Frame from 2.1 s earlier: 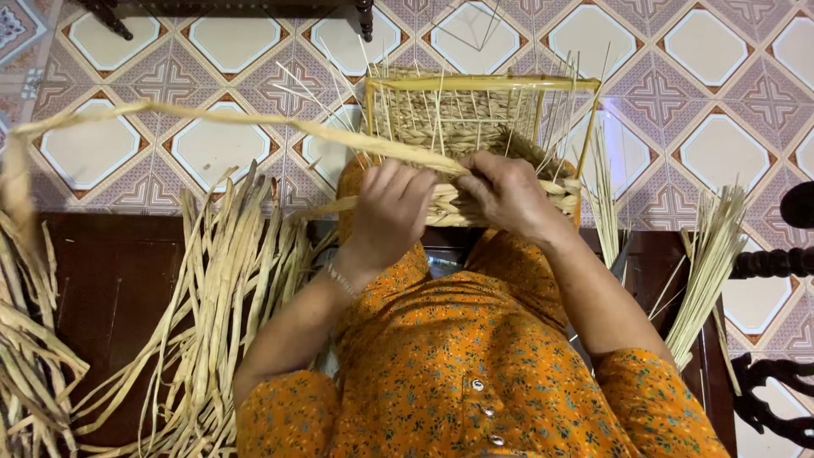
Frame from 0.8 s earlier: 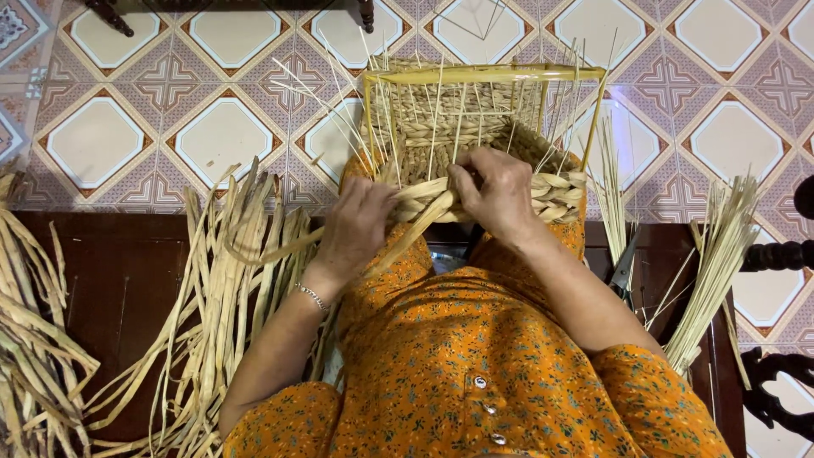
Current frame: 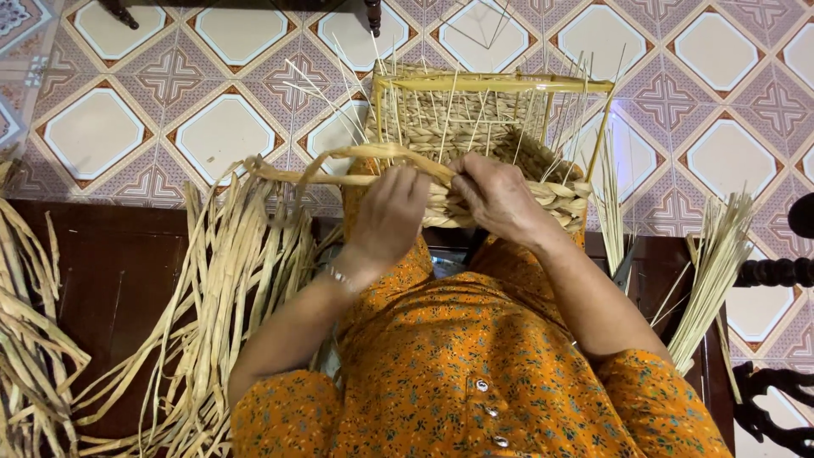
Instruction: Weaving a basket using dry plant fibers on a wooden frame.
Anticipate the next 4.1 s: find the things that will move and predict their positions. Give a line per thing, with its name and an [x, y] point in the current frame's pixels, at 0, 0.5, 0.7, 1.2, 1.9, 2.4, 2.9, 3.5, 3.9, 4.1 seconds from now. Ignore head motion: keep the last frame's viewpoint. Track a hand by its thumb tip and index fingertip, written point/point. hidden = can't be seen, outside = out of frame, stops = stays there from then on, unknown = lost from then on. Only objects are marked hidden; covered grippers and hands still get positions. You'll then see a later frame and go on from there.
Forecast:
long dried fiber weaving strand: [324, 179] [422, 206] [424, 235] [403, 254] [248, 174] [301, 132] [309, 202] [389, 193] [358, 204] [379, 204]
shorter dried fiber weaving strand: [366, 151] [366, 154] [367, 201] [383, 199] [407, 201] [417, 200] [394, 242] [392, 232] [347, 174] [331, 118]
left hand: [420, 191]/[420, 187] [399, 154]/[425, 176] [428, 214]/[440, 209] [379, 210]/[374, 209] [401, 179]/[388, 170] [404, 162]/[411, 168] [398, 193]/[394, 155] [394, 251]/[378, 178] [325, 170]/[349, 169] [370, 172]/[371, 153]
right hand: [452, 182]/[454, 178] [459, 172]/[459, 166] [447, 170]/[450, 173] [442, 173]/[450, 184] [423, 202]/[419, 178] [438, 183]/[439, 182] [421, 191]/[417, 188] [412, 171]/[425, 162] [392, 201]/[387, 170] [405, 171]/[405, 156]

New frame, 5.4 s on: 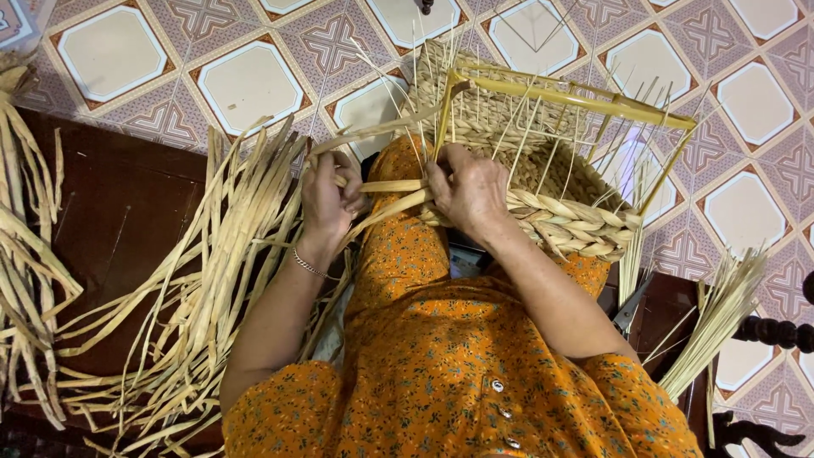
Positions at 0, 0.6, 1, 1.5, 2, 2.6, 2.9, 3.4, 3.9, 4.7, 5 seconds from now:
woven basket with yellow frame: [544, 158] [547, 156] [558, 158] [540, 98] [517, 131] [509, 136] [513, 134] stops
long dried fiber weaving strand: [388, 210] [394, 195] [425, 133] [528, 4] [513, 97] [518, 177] [526, 148] [511, 172] [455, 190] [435, 195] [416, 199]
shorter dried fiber weaving strand: [375, 187] [347, 179] [416, 162] [528, 81] [531, 195] [546, 220] [551, 219] [544, 228] [545, 236] [534, 219] [522, 215]
left hand: [325, 150]/[346, 168] [382, 199]/[380, 203] [407, 138]/[395, 113] [362, 97]/[333, 89] [402, 144]/[374, 133] [418, 170]/[403, 145] [528, 217]/[533, 212] [595, 180]/[592, 185] [558, 195]/[563, 180] [554, 193]/[561, 190] [574, 186]/[582, 180]
right hand: [436, 162]/[445, 170] [432, 164]/[437, 153] [443, 166]/[456, 162] [681, 125]/[685, 105] [634, 181]/[636, 168] [620, 196]/[629, 179] [610, 199]/[613, 191] [607, 194]/[610, 190] [591, 200]/[590, 192] [588, 196]/[582, 187] [590, 194]/[584, 194]

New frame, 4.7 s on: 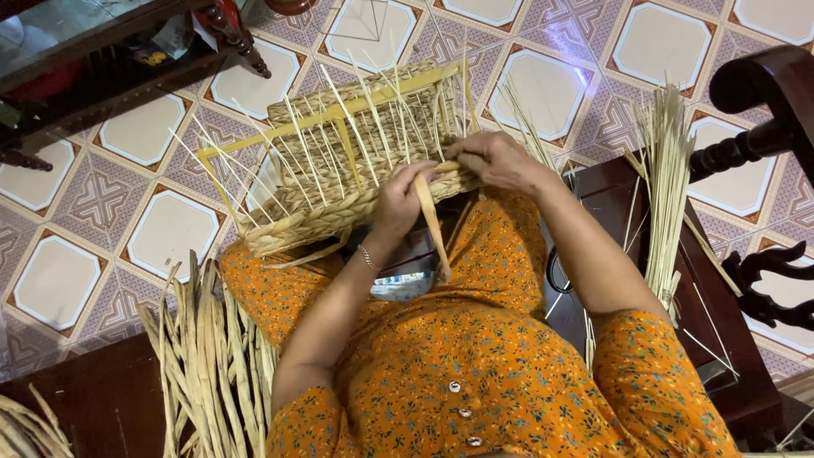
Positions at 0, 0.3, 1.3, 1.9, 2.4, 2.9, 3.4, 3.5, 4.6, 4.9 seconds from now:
long dried fiber weaving strand: [328, 249] [312, 264] [438, 223] [422, 234] [398, 191] [325, 204] [324, 248] [328, 254] [319, 272] [397, 221]
shorter dried fiber weaving strand: [429, 210] [412, 216] [336, 193] [334, 233] [336, 251] [436, 197] [405, 243] [404, 243] [355, 141] [335, 166]
left hand: [430, 178]/[435, 169] [432, 166]/[440, 154] [408, 173]/[403, 167] [443, 224]/[440, 194] [427, 174]/[431, 146] [445, 199]/[444, 182] [391, 203]/[391, 194] [403, 223]/[399, 190] [412, 154]/[420, 162] [427, 197]/[427, 191]
right hand: [457, 162]/[448, 158] [455, 161]/[452, 162] [448, 166]/[447, 163] [445, 154]/[440, 140] [445, 168]/[444, 163] [443, 163]/[440, 165] [439, 157]/[442, 159] [436, 153]/[439, 137] [432, 167]/[432, 165] [427, 160]/[426, 165]

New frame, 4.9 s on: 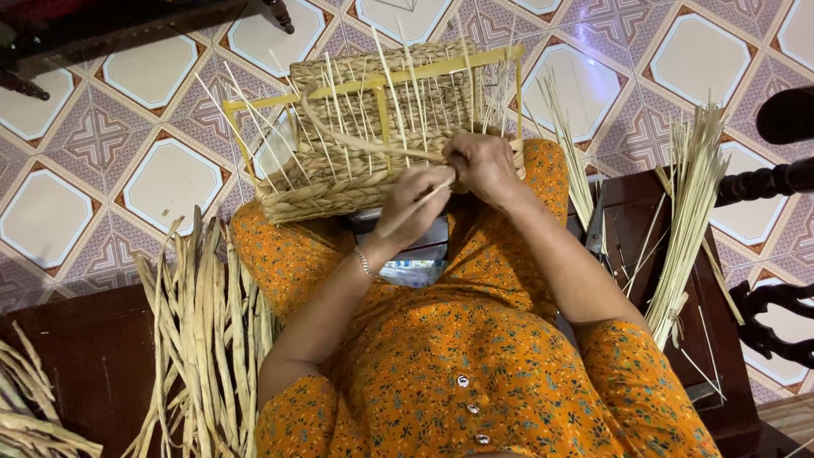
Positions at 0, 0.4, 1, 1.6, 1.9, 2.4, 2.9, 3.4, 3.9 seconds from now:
long dried fiber weaving strand: [413, 207] [422, 197] [380, 210] [391, 121] [376, 177] [332, 184] [330, 191] [351, 192] [374, 193]
shorter dried fiber weaving strand: [356, 142] [352, 183] [329, 193] [420, 195] [420, 175] [408, 219] [411, 214] [377, 136] [340, 214]
left hand: [448, 187]/[448, 180] [392, 185]/[397, 181] [399, 170]/[404, 164] [424, 153]/[423, 157] [435, 197]/[435, 187] [388, 188]/[376, 196] [414, 206]/[391, 167] [409, 148]/[406, 140] [423, 193]/[424, 184]
right hand: [451, 148]/[449, 154] [449, 153]/[451, 161] [439, 165]/[433, 153] [443, 157]/[443, 152] [437, 154]/[438, 155] [428, 155]/[436, 159] [422, 156]/[417, 149] [425, 163]/[424, 160] [419, 156]/[422, 155]

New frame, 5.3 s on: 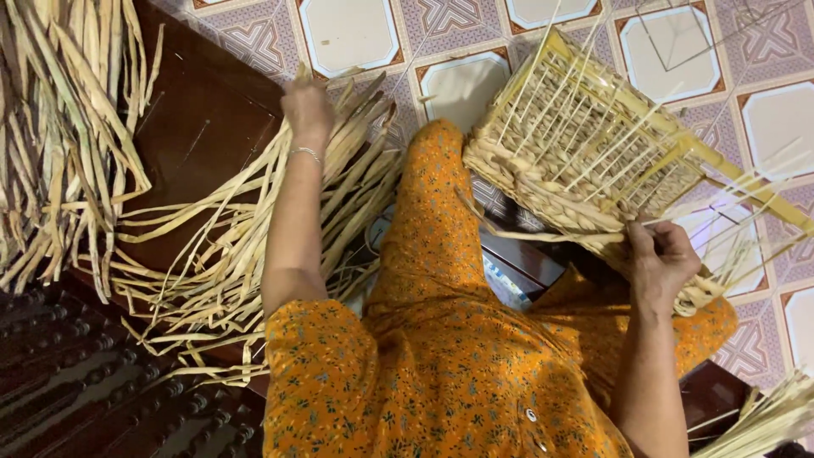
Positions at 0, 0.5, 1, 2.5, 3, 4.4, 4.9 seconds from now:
woven basket with yellow frame: [598, 165] [595, 158] [596, 158] [606, 164] [603, 166] [634, 173] [629, 165]
shorter dried fiber weaving strand: [560, 206] [559, 204] [557, 202] [564, 201] [558, 205] [531, 175] [528, 174]
long flat dried fiber strand: hidden hidden hidden [302, 155] [351, 109] [478, 138] [471, 140]
left hand: [329, 108]/[317, 96] [283, 114]/[278, 103] [303, 139]/[293, 133] [337, 117]/[329, 118] [360, 95]/[360, 81] [612, 219]/[610, 206] [549, 234]/[555, 213]
right hand: [637, 225]/[643, 228] [636, 225]/[640, 228] [636, 224]/[639, 230] [638, 222]/[642, 228] [630, 223]/[632, 229] [636, 225]/[646, 227] [627, 200]/[627, 186]

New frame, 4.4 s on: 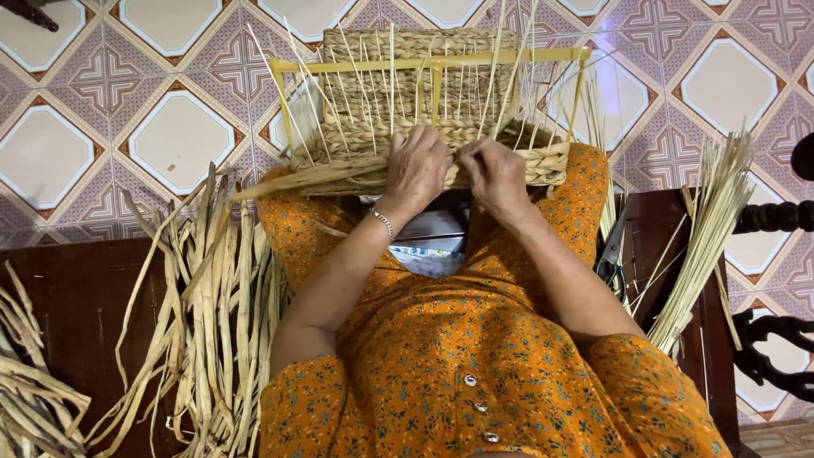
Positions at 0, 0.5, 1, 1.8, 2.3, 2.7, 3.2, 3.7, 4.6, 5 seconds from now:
long dried fiber weaving strand: hidden hidden [385, 75] [401, 124] [349, 165] [326, 175] [317, 132] [323, 151] hidden hidden
shorter dried fiber weaving strand: [356, 176] [353, 177] [346, 186] [400, 189] [389, 194] [385, 193] hidden hidden hidden hidden
long flat dried fiber strand: [286, 182] [282, 188] [281, 205] [283, 245] [279, 250] [275, 252] [259, 151] [298, 128] [260, 172] [256, 185]
left hand: [449, 159]/[439, 150] [408, 210]/[396, 191] [431, 148]/[432, 133] [395, 151]/[392, 153] [355, 155]/[345, 146] [369, 221]/[359, 212] [376, 163]/[376, 166] [392, 145]/[398, 150] [383, 171]/[372, 147] [358, 169]/[353, 171]
right hand: [461, 154]/[468, 151] [448, 135]/[433, 128] [444, 143]/[446, 129] [419, 150]/[434, 152] [418, 151]/[435, 125] [420, 149]/[410, 148] [411, 162]/[421, 168] [422, 157]/[424, 158] [413, 165]/[415, 165] [407, 143]/[415, 146]

